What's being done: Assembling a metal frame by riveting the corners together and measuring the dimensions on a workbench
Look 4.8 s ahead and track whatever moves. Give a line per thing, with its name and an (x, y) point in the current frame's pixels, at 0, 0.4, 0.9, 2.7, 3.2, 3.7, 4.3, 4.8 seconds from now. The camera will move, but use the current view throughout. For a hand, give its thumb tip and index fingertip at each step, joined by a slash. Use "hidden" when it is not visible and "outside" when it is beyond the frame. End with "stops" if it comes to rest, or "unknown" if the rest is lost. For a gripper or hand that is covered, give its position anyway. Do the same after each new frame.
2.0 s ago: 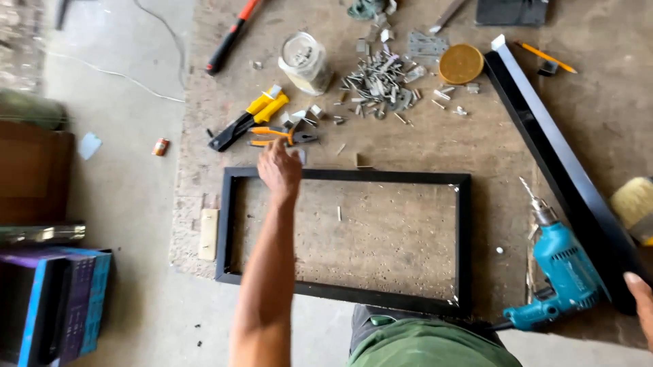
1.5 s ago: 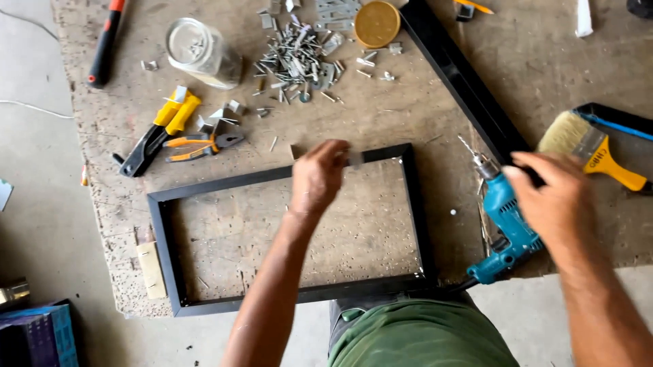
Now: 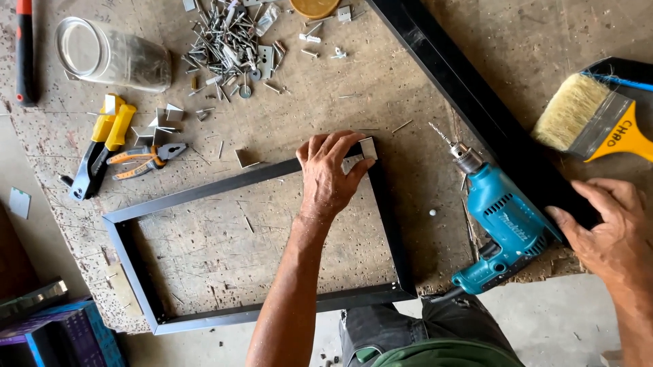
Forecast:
black rectangular metal tube: (490, 107) (491, 106) (494, 102) hidden hidden hidden hidden outside
small silver angle bracket: (368, 149) (367, 149) (366, 148) (355, 160) (336, 171) (362, 143) (364, 138) (365, 137)
left hand: (376, 161)/(363, 138) (377, 162)/(363, 137) (383, 154)/(356, 143) (344, 199)/(322, 171) (356, 185)/(347, 152) (359, 157)/(345, 130) (358, 153)/(358, 132) (360, 152)/(361, 132)

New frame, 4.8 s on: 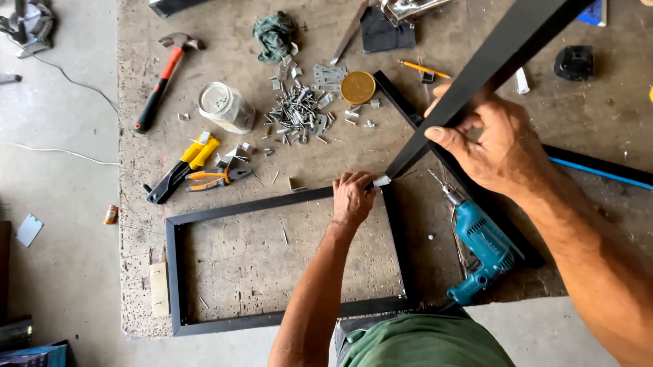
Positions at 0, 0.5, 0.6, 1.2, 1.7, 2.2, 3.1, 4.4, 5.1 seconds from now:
black rectangular metal tube: (474, 82) (450, 85) (449, 86) (477, 84) (520, 107) (498, 135) (464, 140) (406, 99) (381, 102)
small silver angle bracket: (382, 180) (381, 182) (380, 182) (381, 181) (378, 180) (377, 184) (369, 186) (380, 184) (377, 184)
left hand: (377, 190)/(380, 177) (379, 190)/(379, 177) (380, 190)/(379, 176) (377, 191)/(379, 177) (373, 189)/(373, 179) (372, 194)/(374, 179) (434, 193)/(429, 163) (381, 190)/(380, 180) (380, 191)/(379, 179)
right hand: (432, 131)/(439, 96) (417, 140)/(424, 105) (415, 142)/(427, 118) (445, 124)/(446, 84) (524, 156)/(514, 150) (564, 161)/(555, 124) unknown

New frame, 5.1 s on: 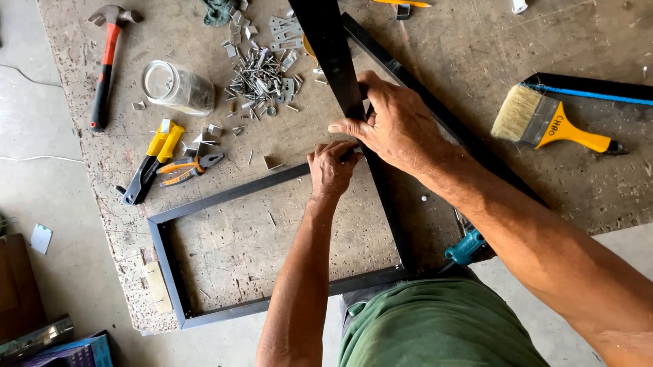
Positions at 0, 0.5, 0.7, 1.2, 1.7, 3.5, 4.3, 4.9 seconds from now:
black rectangular metal tube: (332, 56) (364, 59) (392, 61) (478, 46) outside outside (534, 2) (419, 59)
right hand: (332, 128)/(359, 100) (347, 129)/(375, 115) (359, 130)/(383, 118) outside outside (469, 53)/(451, 56) (410, 104)/(419, 63) (380, 124)/(369, 113)

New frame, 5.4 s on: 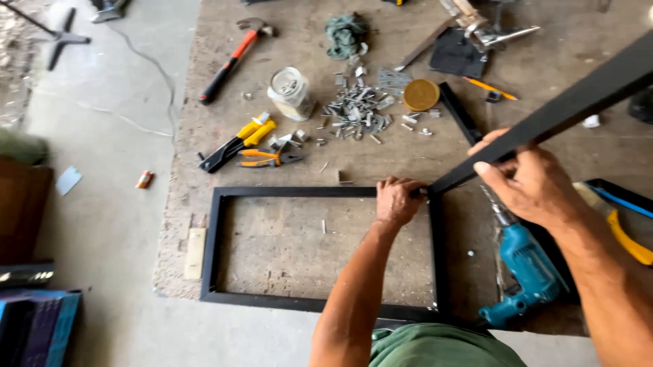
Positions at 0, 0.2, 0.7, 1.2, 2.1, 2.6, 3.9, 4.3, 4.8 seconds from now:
black rectangular metal tube: (546, 122) (563, 112) (570, 90) (455, 46) (406, 46) (444, 95) (405, 48) (406, 29) (431, 56)
left hand: (426, 198)/(427, 185) (426, 198)/(429, 185) (432, 205)/(431, 191) (417, 199)/(419, 193) (412, 209)/(411, 197) (422, 194)/(422, 188) (434, 205)/(433, 196) (429, 199)/(420, 191) (432, 201)/(423, 196)
right hand: (482, 165)/(479, 151) (482, 168)/(484, 149) (460, 169)/(483, 141) (458, 165)/(478, 142) (457, 171)/(473, 147) (448, 175)/(464, 158) (455, 172)/(473, 153) (453, 175)/(465, 158) (448, 176)/(458, 156)

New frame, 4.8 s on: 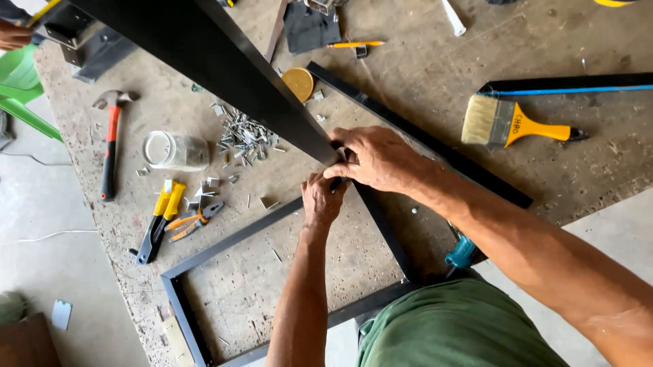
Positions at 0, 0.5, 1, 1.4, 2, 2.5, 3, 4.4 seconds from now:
black rectangular metal tube: (235, 71) (249, 78) (264, 89) (339, 103) (356, 116) (351, 123) (338, 130) hidden
small silver angle bracket: hidden hidden hidden (335, 180) (324, 189) (328, 187) hidden (341, 177)
left hand: (350, 183)/(341, 182) (352, 182)/(343, 181) (350, 182)/(340, 182) (347, 187)/(341, 170) (343, 185)/(342, 175) (358, 182)/(347, 165) (356, 180)/(349, 168) (350, 183)/(345, 173)
right hand: (327, 171)/(326, 147) (330, 166)/(331, 148) (330, 168)/(331, 149) (338, 165)/(350, 155) (333, 158)/(355, 154) (336, 172)/(339, 145) (318, 190)/(311, 141) unknown

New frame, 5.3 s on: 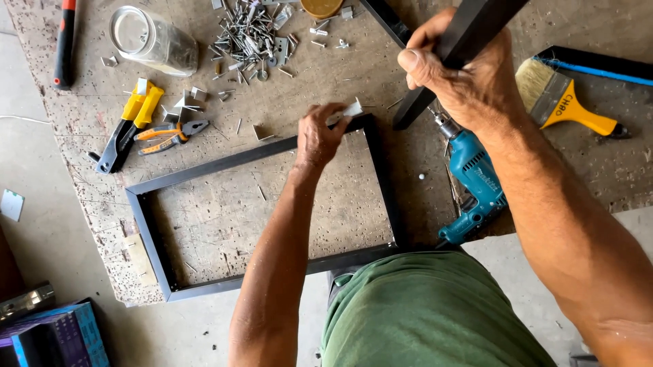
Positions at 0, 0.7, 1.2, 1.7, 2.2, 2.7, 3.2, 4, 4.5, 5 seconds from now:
black rectangular metal tube: (459, 41) (429, 52) (369, 70) (364, 70) (371, 71) (372, 72) (372, 71) (377, 70) (376, 68) hidden
small silver angle bracket: (352, 108) (314, 94) (326, 103) (326, 103) (326, 103) (326, 103) (326, 103) (326, 103) (326, 103) (317, 102)
left hand: (348, 117)/(345, 106) (341, 119)/(332, 93) (373, 130)/(361, 114) (364, 127)/(350, 123) (364, 126)/(352, 126) (373, 125)/(361, 117) (371, 129)/(362, 115) (375, 124)/(358, 120) (373, 130)/(356, 111) (325, 110)/(321, 94)
right hand: (402, 52)/(408, 55) (373, 56)/(384, 62) (323, 73)/(338, 81) (321, 84)/(336, 81) (330, 84)/(343, 83) (335, 78)/(349, 84) stops

